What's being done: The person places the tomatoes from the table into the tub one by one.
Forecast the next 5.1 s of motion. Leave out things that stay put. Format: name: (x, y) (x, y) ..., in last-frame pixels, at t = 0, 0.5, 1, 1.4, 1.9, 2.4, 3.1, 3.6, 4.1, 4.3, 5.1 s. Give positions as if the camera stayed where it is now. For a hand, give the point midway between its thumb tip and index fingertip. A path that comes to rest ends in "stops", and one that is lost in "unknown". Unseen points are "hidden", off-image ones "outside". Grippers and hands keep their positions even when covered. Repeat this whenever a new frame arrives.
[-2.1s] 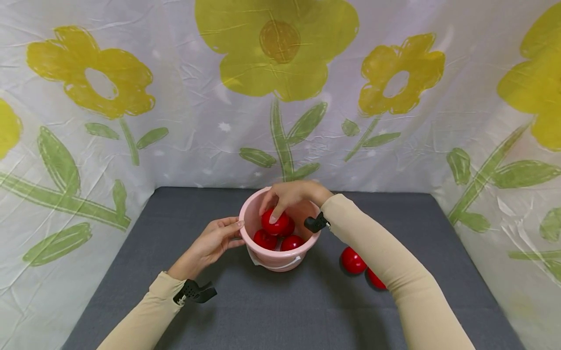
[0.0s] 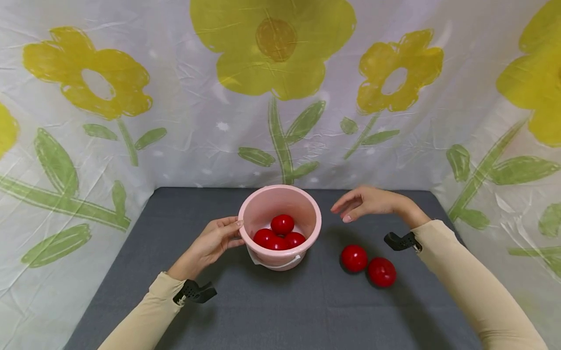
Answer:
red tomato: (354, 259) (354, 259) (354, 258) (354, 258) (353, 254) (349, 236) (340, 204) (315, 195) (287, 200) (280, 205) (269, 219)
right hand: (332, 216) (339, 239) (341, 251) (342, 253) (341, 250) (337, 230) (327, 198) (303, 189) (275, 195) (267, 199) (258, 204)

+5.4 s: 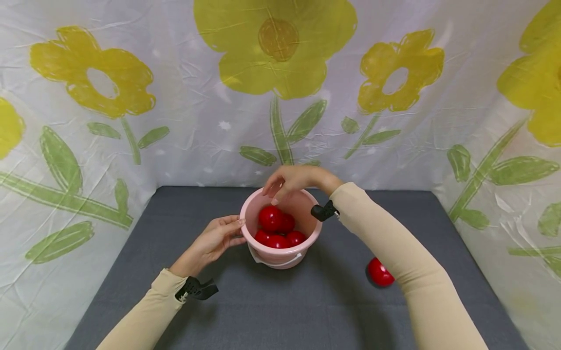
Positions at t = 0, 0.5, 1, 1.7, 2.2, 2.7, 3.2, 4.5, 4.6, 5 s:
red tomato: (380, 272) (380, 272) (380, 272) (380, 272) (380, 272) (382, 270) (383, 271) (349, 210) (345, 206) (327, 198)
right hand: (263, 198) (295, 185) (335, 194) (361, 235) (367, 254) (369, 262) (370, 263) (340, 203) (335, 200) (315, 191)

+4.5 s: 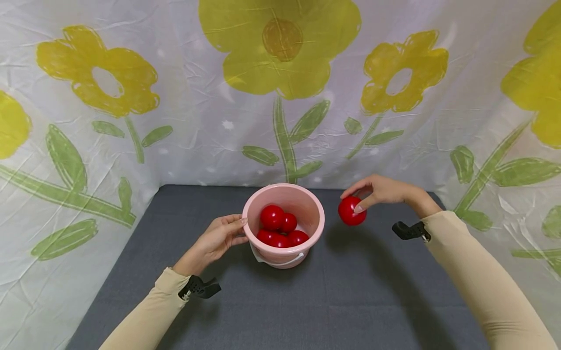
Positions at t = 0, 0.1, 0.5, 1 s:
red tomato: (352, 210) (347, 206) (329, 198) (311, 201)
right hand: (342, 204) (337, 200) (318, 191) (299, 195)

